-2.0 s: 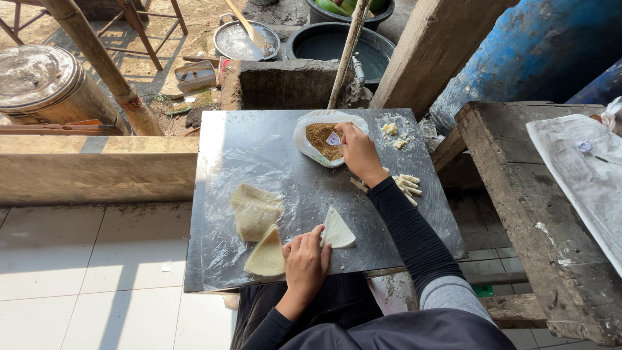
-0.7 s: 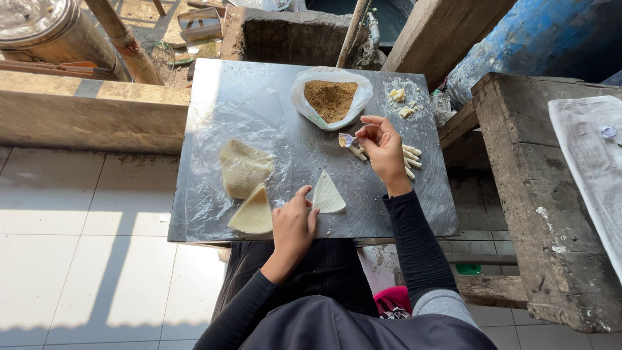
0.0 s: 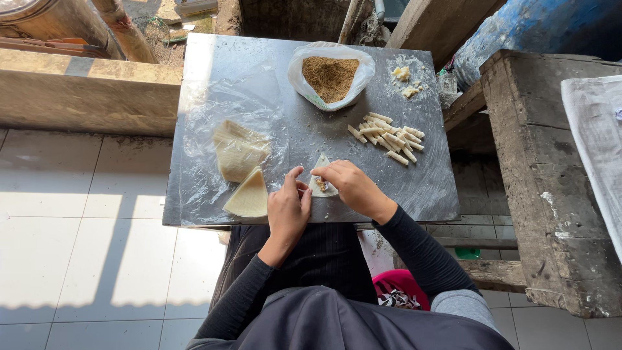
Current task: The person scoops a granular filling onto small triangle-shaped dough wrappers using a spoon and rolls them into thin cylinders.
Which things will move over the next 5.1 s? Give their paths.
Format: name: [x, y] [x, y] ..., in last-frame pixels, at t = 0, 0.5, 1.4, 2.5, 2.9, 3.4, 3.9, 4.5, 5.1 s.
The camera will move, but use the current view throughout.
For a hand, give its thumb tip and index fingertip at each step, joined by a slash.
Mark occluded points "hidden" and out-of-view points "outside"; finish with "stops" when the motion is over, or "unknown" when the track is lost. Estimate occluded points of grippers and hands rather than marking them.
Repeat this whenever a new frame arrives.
small plastic spoon: [321, 181] [325, 145] [332, 85] stops
triangular dough wrapper: [322, 178] [322, 178] [323, 180] [321, 173] [318, 172] [320, 167] stops
left hand: [309, 191]/[300, 169] [309, 191]/[301, 169] [314, 190]/[308, 168] [315, 199]/[318, 175] [314, 184]/[313, 164] [315, 175]/[312, 156] [317, 186]/[319, 168] [313, 177]/[317, 161] [314, 171]/[310, 156]
right hand: [331, 179]/[314, 171] [325, 188]/[312, 175] [344, 128]/[349, 111] [323, 188]/[326, 168] [321, 190]/[323, 166] [322, 178]/[325, 155] [325, 184]/[327, 159] [324, 178]/[327, 157] [320, 173]/[324, 155]

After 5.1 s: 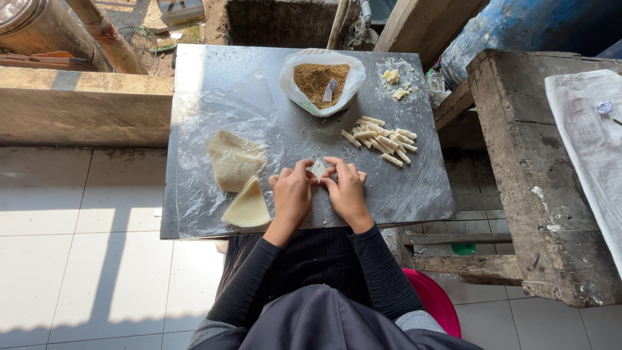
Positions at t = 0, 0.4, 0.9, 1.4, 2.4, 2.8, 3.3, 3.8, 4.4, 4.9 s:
triangular dough wrapper: [319, 171] [320, 171] [320, 173] [319, 174] [323, 169] [352, 155] [391, 158] hidden hidden hidden
triangular dough wrapper: hidden hidden hidden hidden hidden hidden [253, 199] [256, 197] [320, 190] [313, 195]
left hand: [315, 176]/[311, 162] [314, 176]/[306, 159] [317, 180]/[311, 167] [317, 177]/[313, 165] [314, 170]/[314, 153] [294, 178]/[285, 157] [246, 203]/[238, 186] [246, 200]/[240, 188] [311, 177]/[306, 162] [308, 181]/[300, 166]
right hand: [321, 179]/[324, 160] [322, 174]/[327, 156] [323, 175]/[326, 159] [323, 178]/[327, 162] [334, 165]/[341, 144] [356, 154]/[360, 145] [390, 157]/[394, 141] [407, 111]/[397, 89] [400, 91]/[386, 85] [351, 168]/[329, 166]

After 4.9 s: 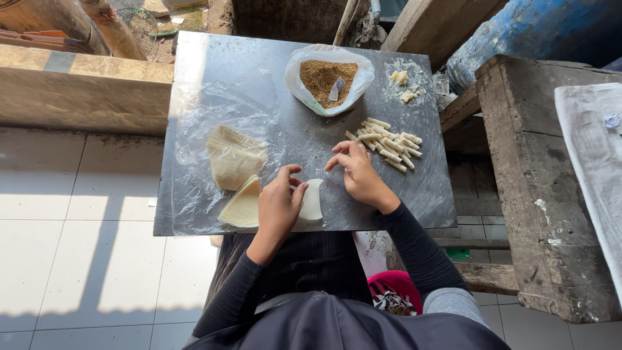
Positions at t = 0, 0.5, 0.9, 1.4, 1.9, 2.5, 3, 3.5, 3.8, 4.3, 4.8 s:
small plastic spoon: [336, 89] [336, 89] [336, 89] [336, 89] [336, 89] [331, 92] [331, 78] [333, 90] [337, 89] [331, 137] [305, 183]
triangular dough wrapper: [309, 199] [301, 185] [311, 180] stops
left hand: [306, 184]/[298, 169] [293, 170]/[284, 155] [304, 171]/[294, 157] [297, 180]/[291, 164] [298, 183]/[291, 167] [297, 184]/[291, 168] [298, 186]/[289, 165] [298, 186]/[289, 164] [298, 185]/[288, 162] stops
right hand: [350, 172]/[328, 170] [338, 170]/[326, 174] [339, 172]/[317, 162] [325, 160]/[313, 153] [328, 164]/[312, 156] [333, 95]/[335, 84] [343, 82]/[335, 72] [342, 81]/[327, 69] [349, 83]/[341, 64] [344, 133]/[339, 114] [313, 179]/[296, 170]

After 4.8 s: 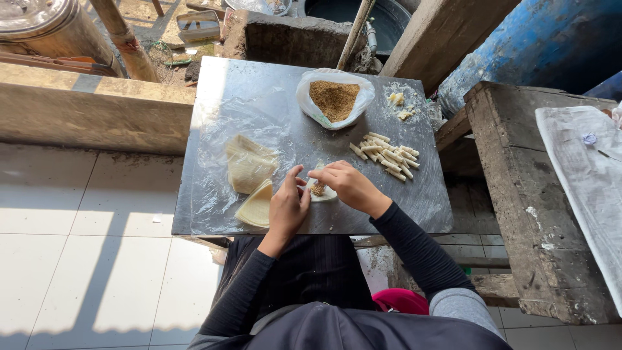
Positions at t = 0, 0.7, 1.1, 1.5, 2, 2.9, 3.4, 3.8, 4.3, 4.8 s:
small plastic spoon: [318, 186] [342, 111] [334, 110] stops
triangular dough wrapper: [322, 188] [322, 188] [322, 186] [320, 182] [321, 177] [317, 177] [322, 175] stops
left hand: [307, 190]/[299, 166] [305, 191]/[304, 167] [314, 192]/[309, 167] [314, 192]/[310, 167] [318, 196]/[318, 174] [311, 181]/[309, 163] [317, 184]/[320, 169] [317, 181]/[308, 169] [317, 184]/[316, 173] [320, 177]/[310, 163]
right hand: [326, 181]/[310, 172] [354, 106]/[350, 92] [348, 154]/[348, 141] [334, 189]/[334, 176] [325, 190]/[324, 174] [319, 181]/[319, 160] [322, 188]/[330, 160] [319, 183]/[326, 163] [322, 186]/[326, 165] [321, 179]/[330, 161]

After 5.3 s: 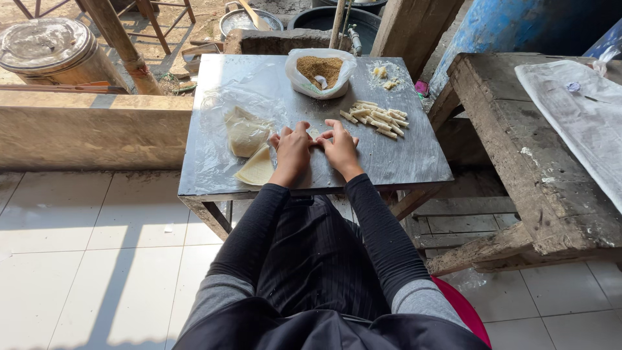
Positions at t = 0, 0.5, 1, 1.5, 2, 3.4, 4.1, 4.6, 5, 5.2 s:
triangular dough wrapper: [314, 136] [315, 132] [315, 132] [314, 130] [339, 121] hidden hidden hidden hidden hidden
left hand: [310, 141]/[307, 126] [310, 128]/[296, 105] [301, 115]/[299, 92] [306, 127]/[310, 116] [317, 133]/[311, 109] [304, 145]/[295, 133] [307, 143]/[300, 129] stops
right hand: [319, 140]/[326, 122] [318, 128]/[334, 101] [320, 109]/[332, 93] [340, 131]/[346, 117] [344, 122]/[346, 114] [343, 136]/[332, 127] [330, 137]/[308, 133] [329, 130]/[311, 123] [356, 109]/[336, 98] [394, 89]/[376, 78]

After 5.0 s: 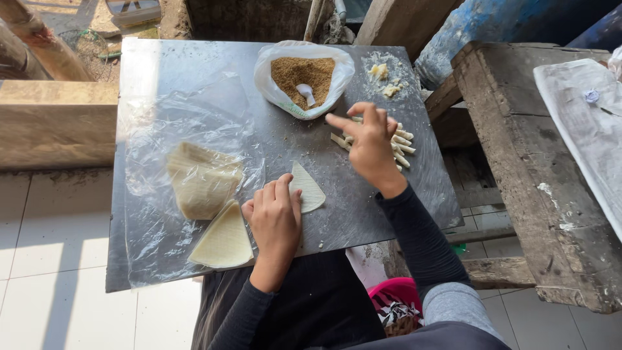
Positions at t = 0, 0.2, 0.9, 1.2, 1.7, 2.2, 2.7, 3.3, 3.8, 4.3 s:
left hand: [299, 191]/[289, 174] [298, 191]/[289, 174] [303, 193]/[292, 176] [299, 197]/[290, 181] [299, 199]/[290, 182] [298, 207]/[287, 188] [307, 216]/[294, 188] [306, 219]/[292, 190] [312, 216]/[291, 185] [305, 215]/[289, 188]
right hand: [363, 133]/[335, 118] [406, 94]/[383, 78] [410, 91]/[385, 78] [339, 154]/[310, 154] [342, 148]/[323, 147] [325, 96]/[299, 79] [309, 99]/[280, 80] [326, 90]/[321, 57] [322, 93]/[312, 70] [328, 91]/[324, 67]

